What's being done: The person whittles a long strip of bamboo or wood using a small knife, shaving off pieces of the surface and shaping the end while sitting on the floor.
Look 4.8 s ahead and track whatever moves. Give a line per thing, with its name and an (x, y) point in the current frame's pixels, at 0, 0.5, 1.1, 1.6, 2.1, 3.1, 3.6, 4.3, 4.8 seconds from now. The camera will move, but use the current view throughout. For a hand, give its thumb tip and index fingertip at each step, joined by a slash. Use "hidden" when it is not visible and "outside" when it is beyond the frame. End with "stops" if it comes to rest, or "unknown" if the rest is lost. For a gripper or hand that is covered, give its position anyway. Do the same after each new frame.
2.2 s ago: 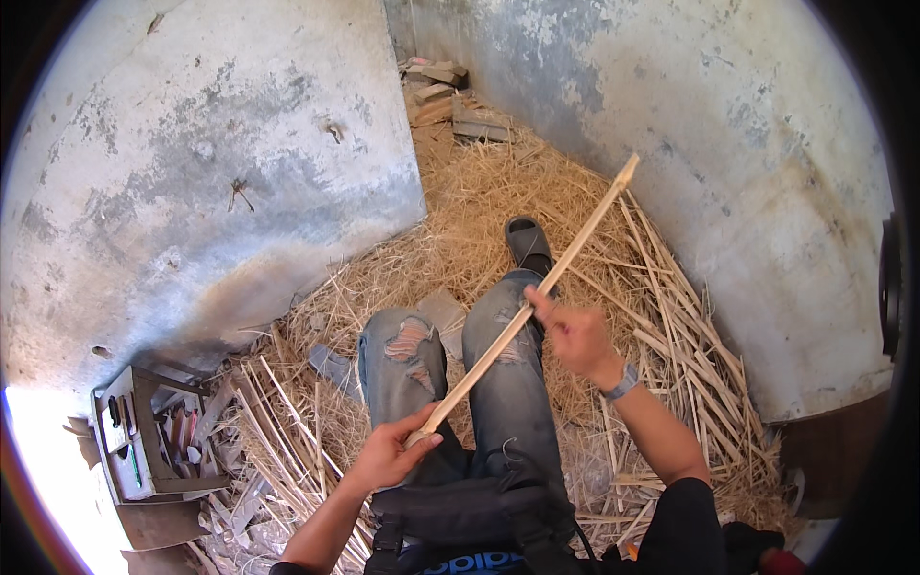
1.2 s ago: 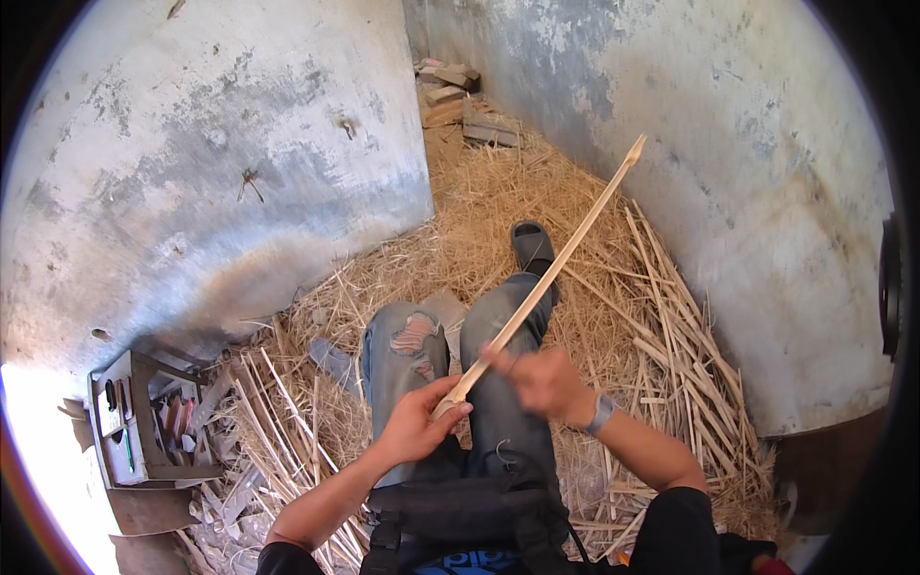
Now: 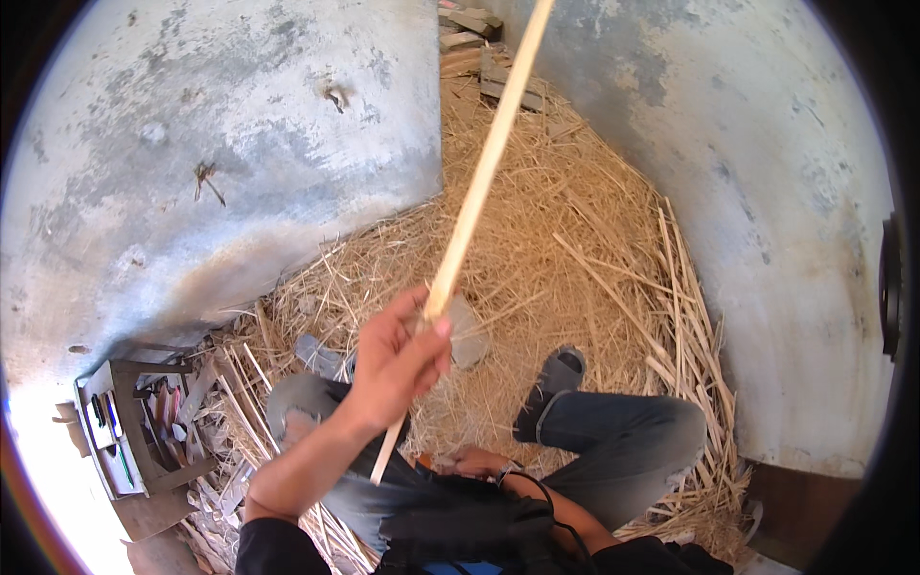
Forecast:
long bamboo strip: (473, 204) (455, 208) (454, 265) (393, 211) (400, 170) (491, 231) (651, 331) (635, 260) (667, 269)
small knife with pink handle: hidden hidden hidden hidden hidden hidden (672, 341) (648, 261) (684, 270)
low orange stool with black seat: (443, 469) (429, 467) (428, 461) (430, 453) (437, 473) (460, 478) (460, 478) (471, 458) (483, 452)
left hand: (448, 325)/(450, 293) (416, 309)/(411, 289) (402, 376)/(413, 327) (375, 320)/(385, 275) (377, 274)/(382, 248) (430, 337)/(439, 291) (510, 378)/(523, 348) (481, 493)/(483, 491) (476, 476)/(477, 475)
right hand: (438, 477)/(450, 470) (425, 494)/(420, 480) (426, 462)/(443, 446) (442, 468)/(449, 469) (456, 494)/(456, 492) (460, 352)/(473, 350) (652, 307)/(671, 275) (633, 236)/(642, 226) (670, 241)/(679, 230)

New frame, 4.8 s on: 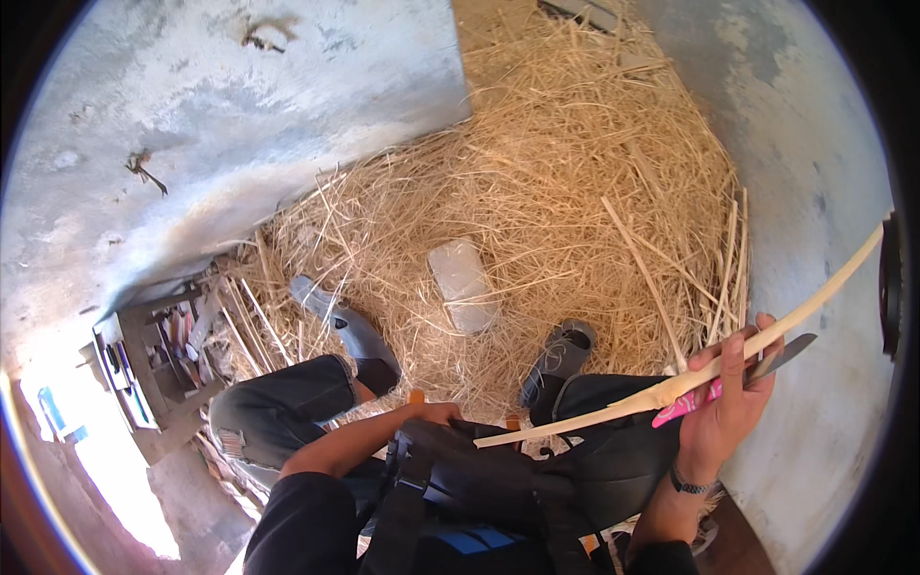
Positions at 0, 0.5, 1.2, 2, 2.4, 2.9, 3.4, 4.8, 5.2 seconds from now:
long bamboo strip: (719, 365) (721, 434) (751, 327) (727, 465) (732, 494) (500, 510) (355, 351) (482, 331) (539, 286)
small knife with pink handle: (736, 379) (725, 455) (755, 352) (718, 485) (668, 515) outside hidden (770, 430) (808, 182)
low orange stool with black seat: (467, 424) (464, 441) (468, 436) (469, 419) (476, 443) stops
left hand: (458, 442)/(461, 438) (491, 458)/(488, 447) (512, 474)/(505, 468) (511, 433)/(500, 425) (513, 313)/(526, 295) (373, 529)/(403, 501) (330, 453)/(371, 421) (383, 448)/(422, 402) (418, 438)/(429, 364)
right hand: (740, 336)/(758, 311) (745, 420)/(766, 397) (749, 305)/(756, 295) (746, 452)/(762, 421) (704, 495)/(738, 460) outside (624, 342)/(634, 334) (812, 398)/(816, 366) unknown

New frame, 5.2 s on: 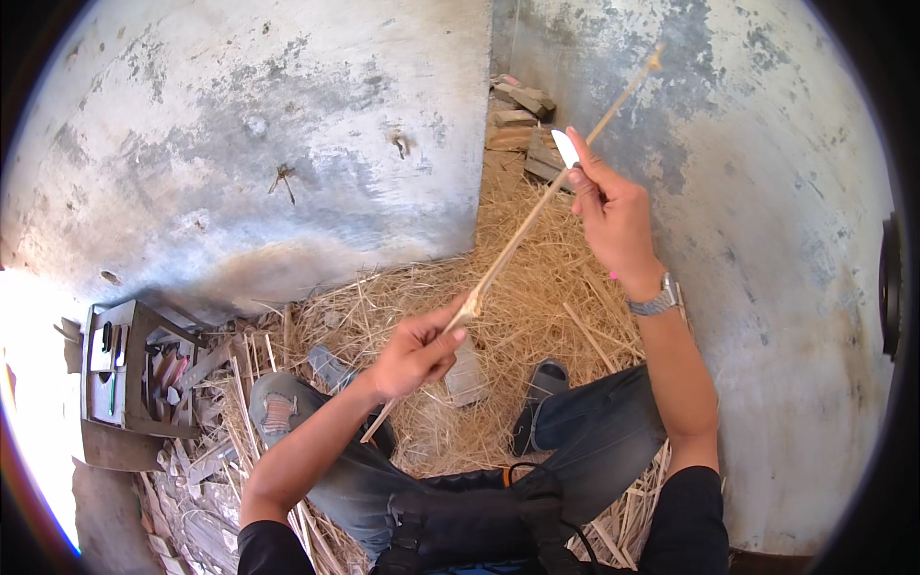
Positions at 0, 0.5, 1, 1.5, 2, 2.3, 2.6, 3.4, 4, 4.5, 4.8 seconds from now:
long bamboo strip: (525, 229) (503, 244) (502, 239) (497, 240) (493, 240) (490, 248) (485, 249) (483, 225) (460, 215) (460, 216) (454, 226)
small knife with pink handle: (574, 164) (506, 224) (515, 191) (461, 262) (457, 275) (453, 282) (461, 281) (469, 265) (480, 263) (465, 256) (456, 256)
left hand: (463, 337)/(474, 293) (447, 351)/(464, 313) (449, 343)/(465, 306) unknown
right hand: (573, 178)/(571, 138) (528, 235)/(509, 201) (524, 217)/(502, 184) (476, 271)/(458, 239) (466, 285)/(448, 251) (464, 295)/(445, 260) (462, 285)/(441, 262) (467, 258)/(444, 241) (452, 275)/(456, 261) (445, 268)/(453, 268) (442, 265)/(452, 259)

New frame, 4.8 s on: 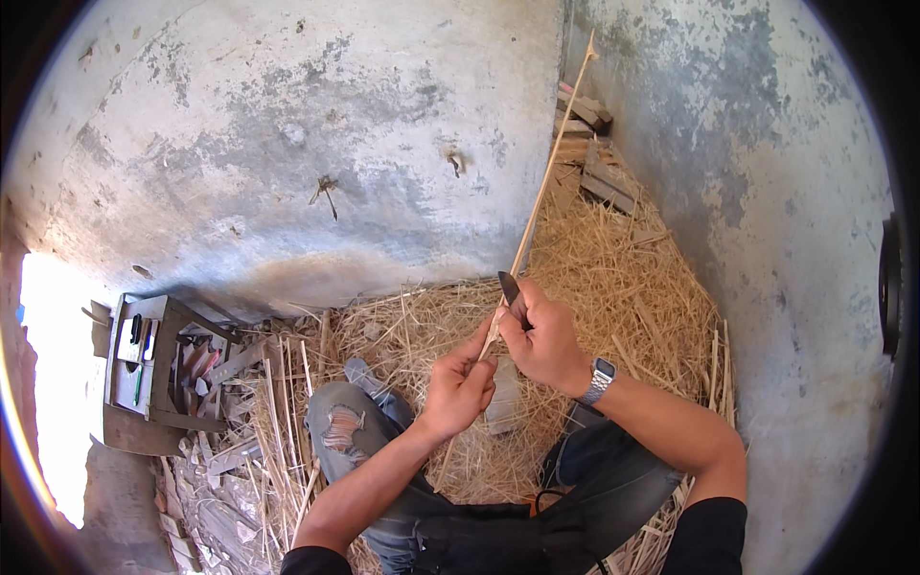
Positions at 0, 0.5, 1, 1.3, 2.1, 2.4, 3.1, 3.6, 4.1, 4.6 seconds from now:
long bamboo strip: (516, 266) (516, 286) (519, 252) (544, 249) (519, 261) (537, 280) (514, 300) (522, 321) (508, 327) (560, 361)
small knife with pink handle: (517, 303) (506, 312) (553, 300) (547, 297) (522, 292) (500, 344) (551, 290) (489, 375) (541, 292) (644, 265)
left hand: (490, 361)/(490, 315) (489, 368)/(499, 328) (492, 360)/(494, 316) (492, 364)/(509, 327) (482, 355)/(501, 351) (481, 366)/(499, 362) (465, 387)/(483, 379) (468, 398)/(483, 390) (457, 408)/(474, 397) (485, 453)/(509, 437)
right hand: (501, 313)/(513, 306) (499, 322)/(507, 307) (515, 320)/(528, 289) (509, 315)/(506, 295) (532, 302)/(541, 327) (500, 353)/(511, 350) (550, 302)/(564, 315) (490, 384)/(512, 381) (542, 297)/(561, 325) (619, 250)/(607, 265)

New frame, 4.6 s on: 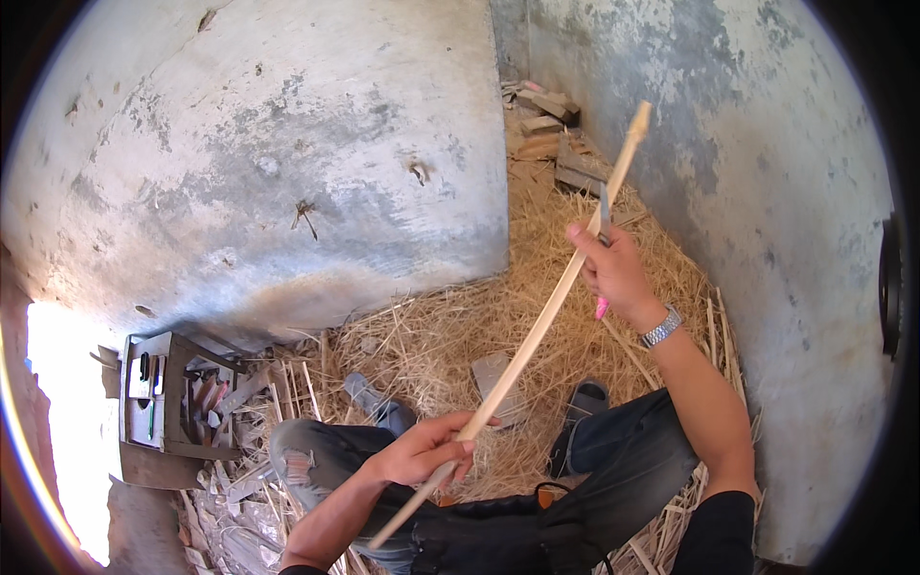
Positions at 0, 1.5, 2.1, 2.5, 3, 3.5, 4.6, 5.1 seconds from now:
long bamboo strip: (532, 341) (457, 337) (452, 359) (464, 360) (479, 373) (478, 362) (477, 349) (475, 354)
small knife with pink handle: (604, 237) (488, 307) (515, 243) (492, 305) (571, 217) (559, 258) (577, 212) (528, 242)
left hand: (471, 437)/(495, 422) (446, 375)/(454, 346) (443, 388)/(451, 360) (450, 396)/(459, 369) (463, 405)/(475, 380) (460, 402)/(469, 373) (446, 394)/(468, 371) (450, 395)/(471, 372)
right hand: (575, 226)/(568, 243) (481, 315)/(516, 313) (517, 251)/(547, 267) (491, 317)/(526, 319) (574, 221)/(594, 249) (534, 262)/(549, 266) (576, 222)/(572, 184) (545, 254)/(525, 223)

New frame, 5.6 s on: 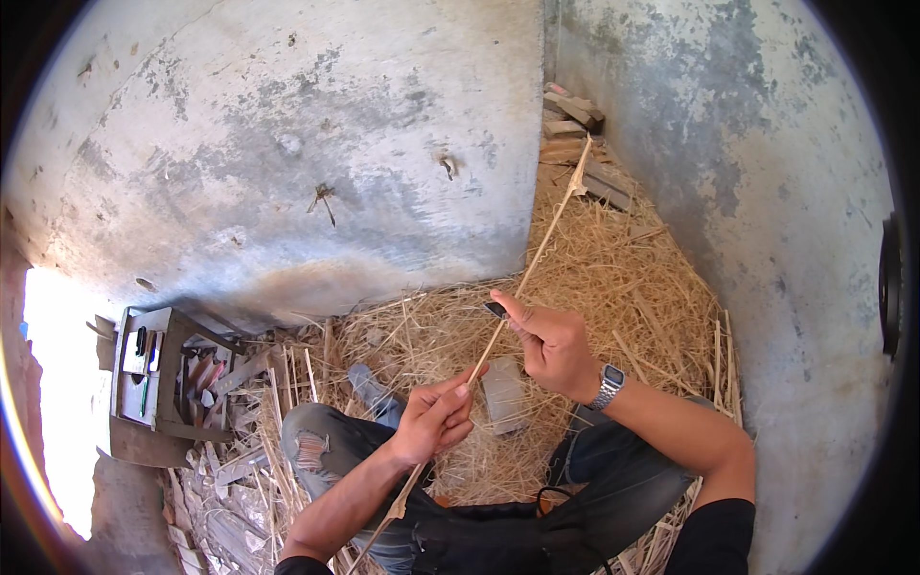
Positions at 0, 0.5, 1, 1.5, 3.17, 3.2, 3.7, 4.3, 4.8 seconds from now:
long bamboo strip: (483, 359) (481, 358) (525, 339) (516, 327) (519, 314) (517, 314) (514, 309) (496, 293) (505, 314)
small knife with pink handle: (502, 313) (492, 329) (591, 231) (522, 291) (491, 338) (489, 339) (482, 342) (515, 312) (514, 296)
left hand: (463, 389)/(486, 368) (464, 377)/(489, 356) (480, 430)/(490, 391) (481, 413)/(485, 374) (483, 410)/(490, 368) (483, 410)/(490, 368) (483, 406)/(492, 367) (475, 398)/(471, 351) (480, 400)/(483, 357)
right hand: (523, 327)/(497, 294) (500, 330)/(483, 304) (599, 237)/(592, 217) (547, 308)/(520, 282) (522, 350)/(484, 316) (522, 350)/(483, 317) (506, 355)/(478, 317) (520, 328)/(506, 294) (535, 313)/(514, 275)

